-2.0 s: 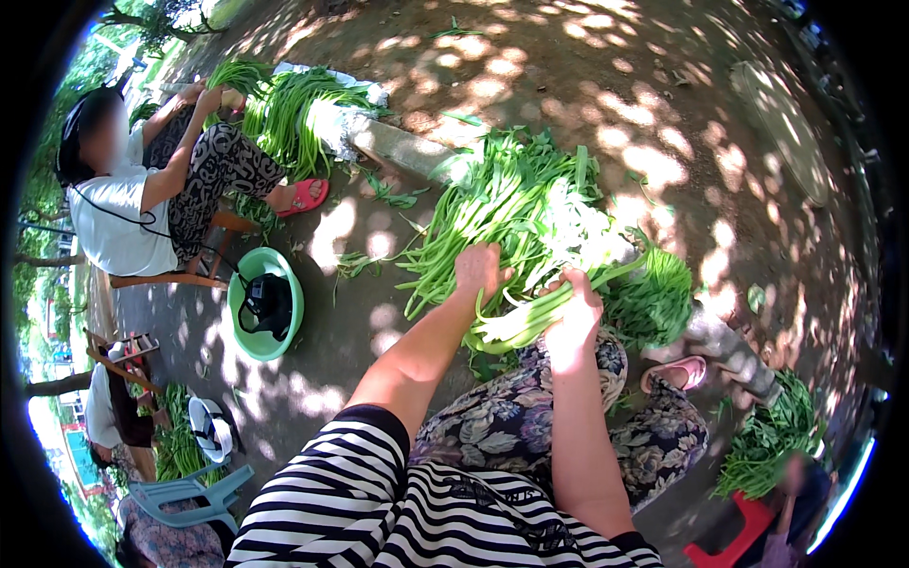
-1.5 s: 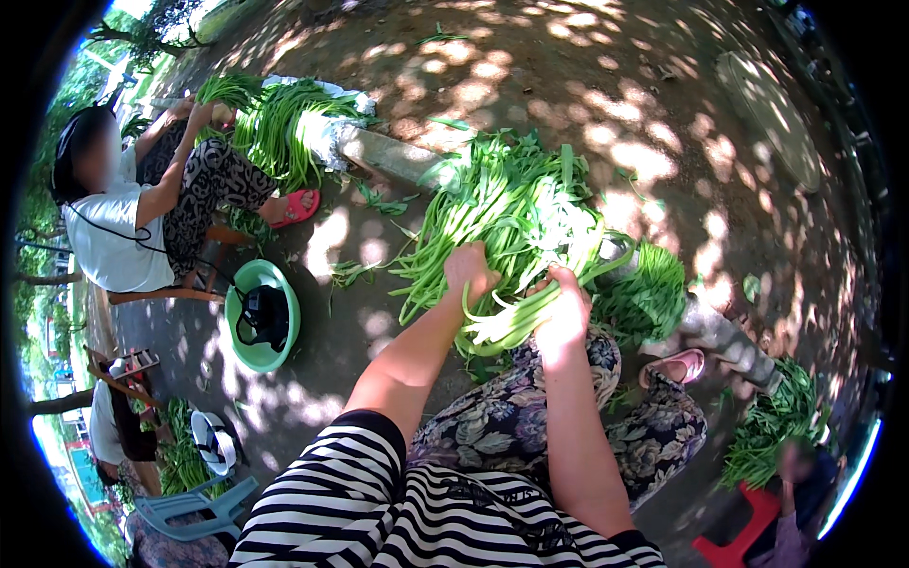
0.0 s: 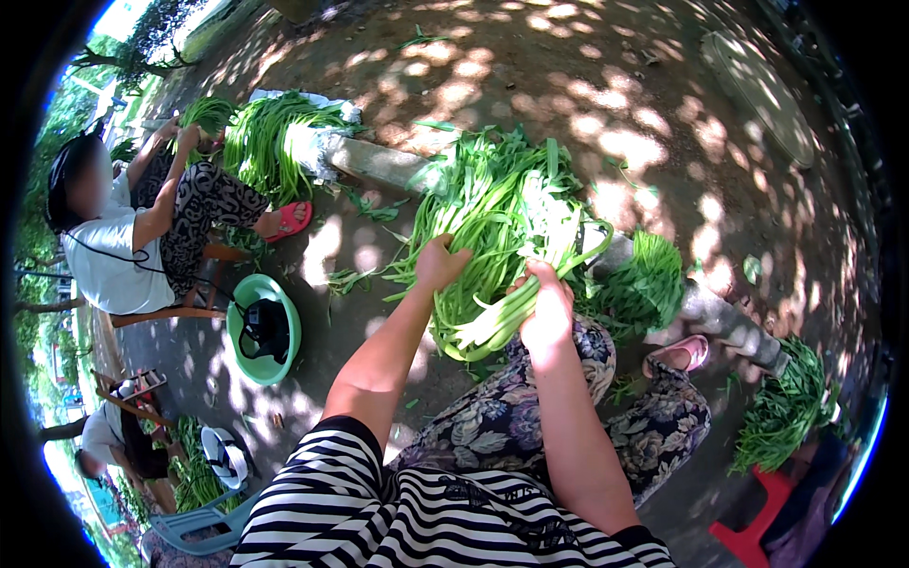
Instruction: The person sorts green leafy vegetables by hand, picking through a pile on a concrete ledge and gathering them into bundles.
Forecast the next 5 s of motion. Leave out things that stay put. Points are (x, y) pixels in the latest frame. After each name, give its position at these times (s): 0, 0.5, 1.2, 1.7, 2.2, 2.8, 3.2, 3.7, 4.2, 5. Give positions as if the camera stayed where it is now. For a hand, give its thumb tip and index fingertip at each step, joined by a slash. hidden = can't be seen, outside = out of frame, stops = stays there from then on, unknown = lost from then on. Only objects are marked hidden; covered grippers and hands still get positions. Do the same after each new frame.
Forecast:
bunch of leafy green stalks: (523, 300) (520, 296) (503, 278) (510, 255) stops
left hand: (467, 253)/(454, 247) (473, 244)/(469, 243) (496, 258)/(493, 232) (494, 288)/(497, 256) (483, 313)/(481, 287) (409, 243)/(425, 233) (343, 227)/(362, 211) (278, 225)/(301, 201) (476, 292)/(479, 270) (468, 307)/(476, 270)
right hand: (534, 262)/(530, 266) (530, 259)/(531, 262) (511, 247)/(497, 244) (509, 248)/(494, 247) (506, 255)/(495, 253) (485, 263)/(485, 259) (487, 264)/(487, 256) (491, 260)/(493, 253) (497, 264)/(486, 260) (498, 271)/(493, 260)

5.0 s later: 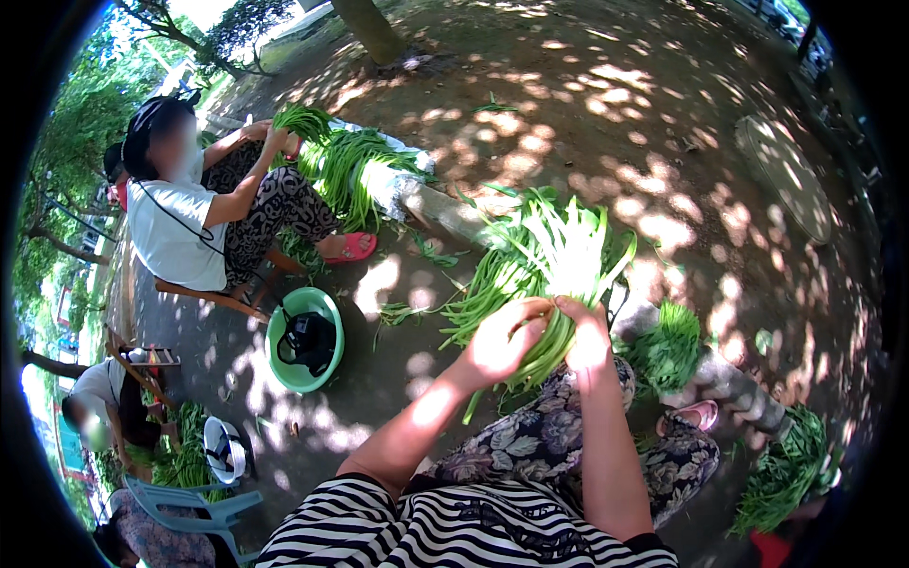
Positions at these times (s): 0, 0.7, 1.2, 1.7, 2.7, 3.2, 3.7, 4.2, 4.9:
bunch of leafy green stalks: (568, 291) (669, 306) (639, 375) (620, 360) (619, 360) (618, 357) (620, 362) (613, 357) (601, 340)
bunch of long leafy green stalks: hidden hidden hidden (703, 395) (653, 377) (667, 374) (674, 387) (699, 401) (843, 346)
left hand: (537, 325)/(545, 300) (695, 361)/(690, 328) (636, 398)/(646, 387) (635, 384)/(636, 374) (636, 384)/(642, 373) (629, 385)/(641, 373) (626, 391)/(634, 380) (628, 386)/(627, 383) (615, 363)/(615, 365)
right hand: (560, 304)/(555, 297) (649, 376)/(650, 353) (626, 419)/(635, 398) (688, 411)/(683, 405) (620, 411)/(629, 396) (629, 401)/(635, 390) (643, 411)/(644, 400) (681, 409)/(682, 401) (848, 334)/(848, 329)

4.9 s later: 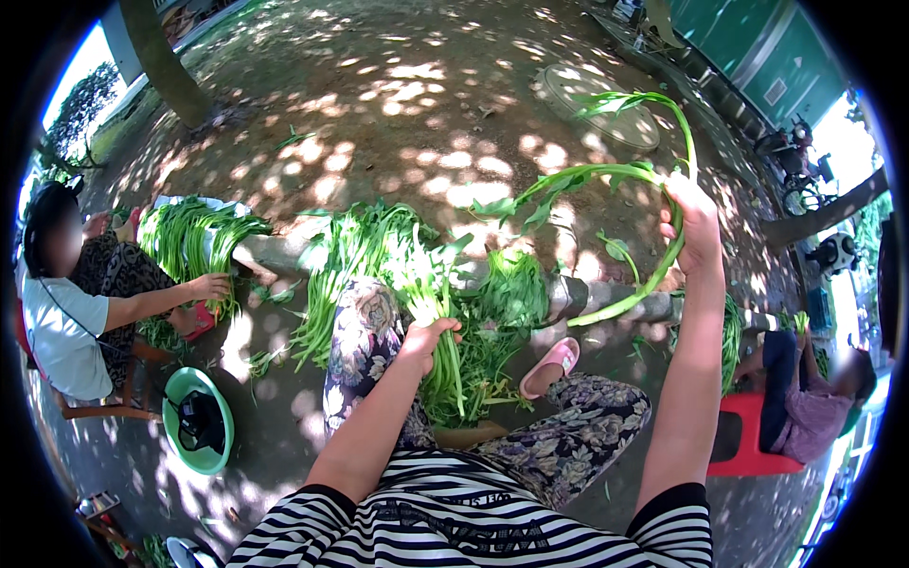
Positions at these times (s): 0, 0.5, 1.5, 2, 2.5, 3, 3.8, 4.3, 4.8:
bunch of leafy green stalks: (430, 305) (434, 303) (439, 326) (444, 314) (444, 312) (445, 315) (438, 314) (435, 308) (447, 311)
bunch of long leafy green stalks: (670, 199) (644, 220) (586, 268) (508, 307) (491, 311) (495, 313) (510, 314) (579, 295) (562, 306)
left hand: (452, 320)/(454, 323) (454, 304)/(459, 304) (456, 310)/(458, 307) (461, 313)/(472, 305) (466, 314)/(467, 304) (465, 321)/(465, 310) (464, 319)/(462, 307) (459, 321)/(459, 306) (472, 330)/(466, 320)
right hand: (669, 186)/(668, 184) (653, 237)/(647, 212) (586, 271)/(579, 275) (491, 329)/(491, 320) (476, 340)/(477, 334) (475, 337)/(478, 332) (495, 326)/(495, 319) (568, 314)/(570, 302) (545, 321)/(550, 309)

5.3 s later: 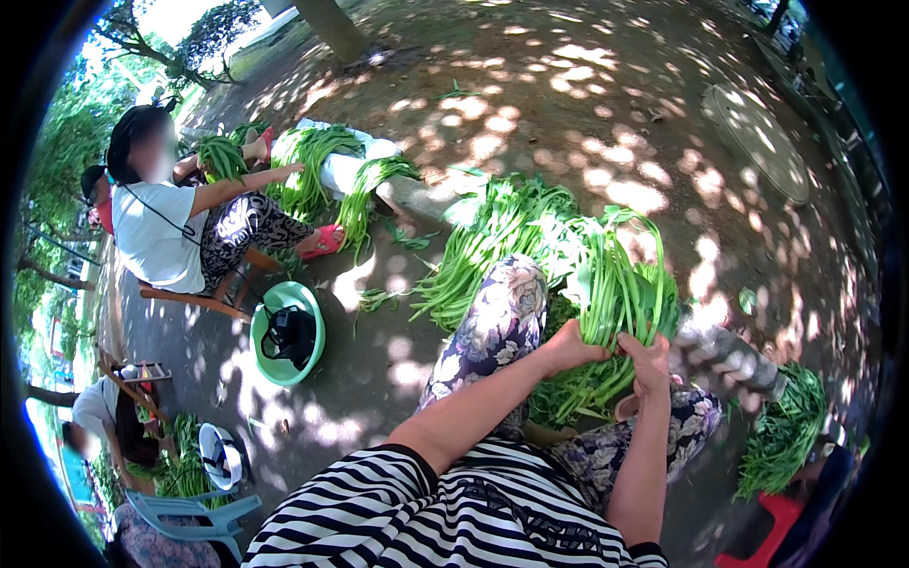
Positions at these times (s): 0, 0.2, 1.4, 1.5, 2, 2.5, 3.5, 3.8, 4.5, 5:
bunch of leafy green stalks: (596, 305) (601, 305) (576, 308) (575, 306) (582, 309) (583, 314) (560, 300) stops
bunch of long leafy green stalks: (646, 315) (640, 314) (682, 341) (685, 342) (670, 335) (630, 334) (680, 342) (700, 357) (739, 377) (753, 369)
left hand: (610, 355)/(611, 335) (609, 358)/(611, 340) (600, 332)/(597, 320) (598, 329)/(595, 316) (605, 326)/(605, 319) (608, 332)/(609, 326) (587, 310)/(586, 311) (583, 305)/(582, 307) stops
right hand: (621, 338)/(627, 325) (615, 339)/(620, 324) (666, 358)/(673, 344) (668, 357)/(674, 344) (650, 349)/(653, 343) (608, 356)/(612, 347) (664, 371)/(667, 356) (683, 405)/(684, 382) (715, 431)/(721, 411) (732, 422)/(740, 396)

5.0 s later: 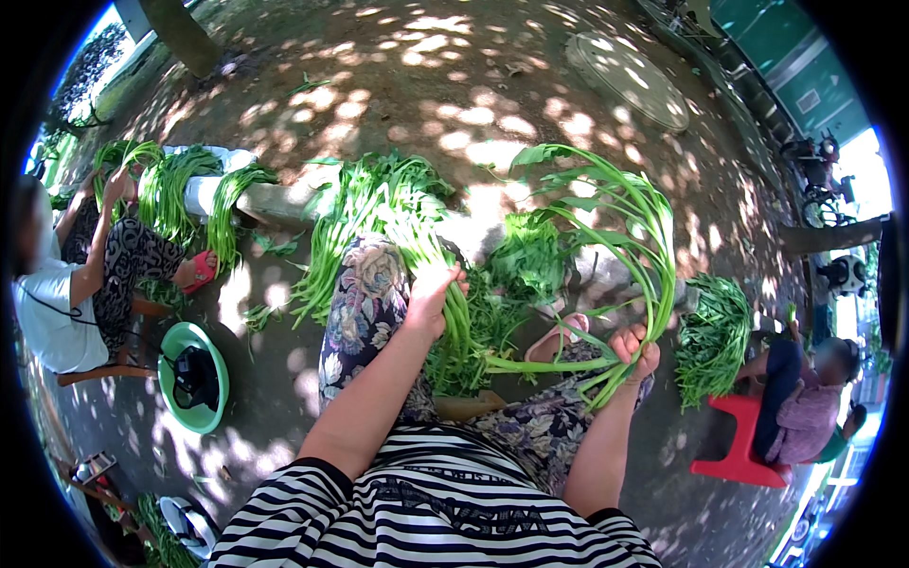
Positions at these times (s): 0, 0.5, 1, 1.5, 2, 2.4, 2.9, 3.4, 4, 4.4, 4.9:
bunch of leafy green stalks: (432, 264) (434, 267) (457, 276) (455, 276) (448, 276) (451, 276) (443, 272) (435, 262) (454, 277) (450, 277) (439, 271)
bunch of long leafy green stalks: (655, 291) (649, 294) (593, 295) (531, 284) (496, 289) (518, 290) (561, 285) (634, 300) (531, 293) (508, 294) (599, 292)
left hand: (456, 267)/(456, 267) (457, 268)/(459, 266) (479, 282)/(483, 273) (478, 281)/(480, 276) (471, 280)/(475, 273) (482, 288)/(484, 277) (467, 279)/(468, 267) (455, 267)/(455, 259) (481, 285)/(483, 279) (481, 288)/(484, 281) (469, 276)/(466, 264)
right hand: (648, 346)/(648, 320) (644, 339)/(638, 322) (579, 323)/(582, 310) (515, 314)/(515, 294) (479, 319)/(482, 302) (508, 316)/(505, 297) (546, 308)/(551, 291) (617, 323)/(623, 310) (513, 319)/(514, 298) (495, 321)/(495, 300) (590, 313)/(590, 295)

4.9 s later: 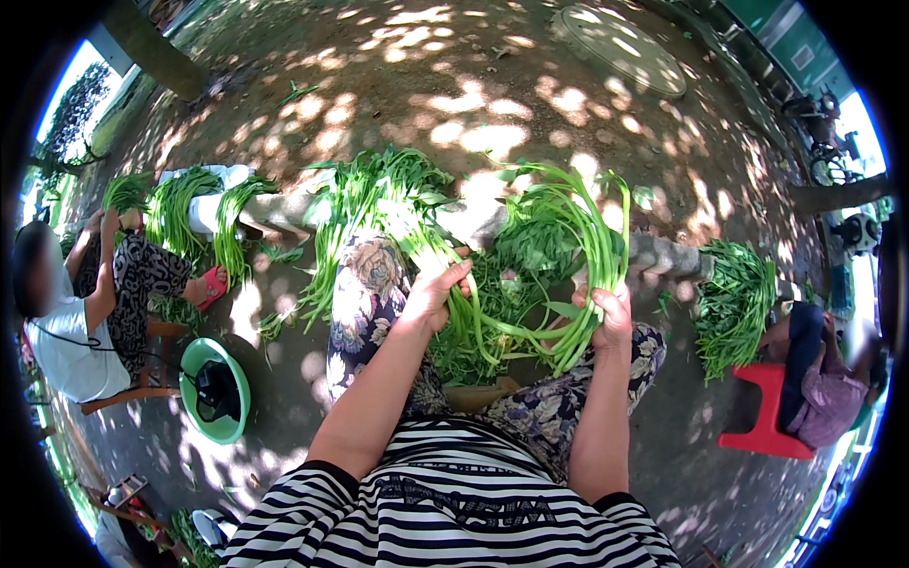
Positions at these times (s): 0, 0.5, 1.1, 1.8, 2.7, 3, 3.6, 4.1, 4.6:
bunch of leafy green stalks: (438, 261) (450, 262) (445, 263) (431, 257) (448, 260) (443, 274) (456, 272) stops
bunch of long leafy green stalks: (602, 267) (604, 260) (501, 273) (627, 260) (725, 202) (697, 224) (648, 272) (636, 280) (629, 280)
left hand: (468, 264)/(465, 251) (479, 266)/(482, 257) (483, 271)/(482, 268) (454, 250)/(459, 244) (469, 267)/(470, 257) (461, 283)/(463, 274) (472, 288)/(473, 280) stops
right hand: (595, 290)/(594, 271) (597, 293)/(593, 267) (488, 303)/(489, 285) (611, 297)/(616, 269) (718, 215)/(720, 203) (689, 248)/(692, 237) (644, 315)/(643, 311) (622, 323)/(622, 322) (612, 325)/(613, 324)

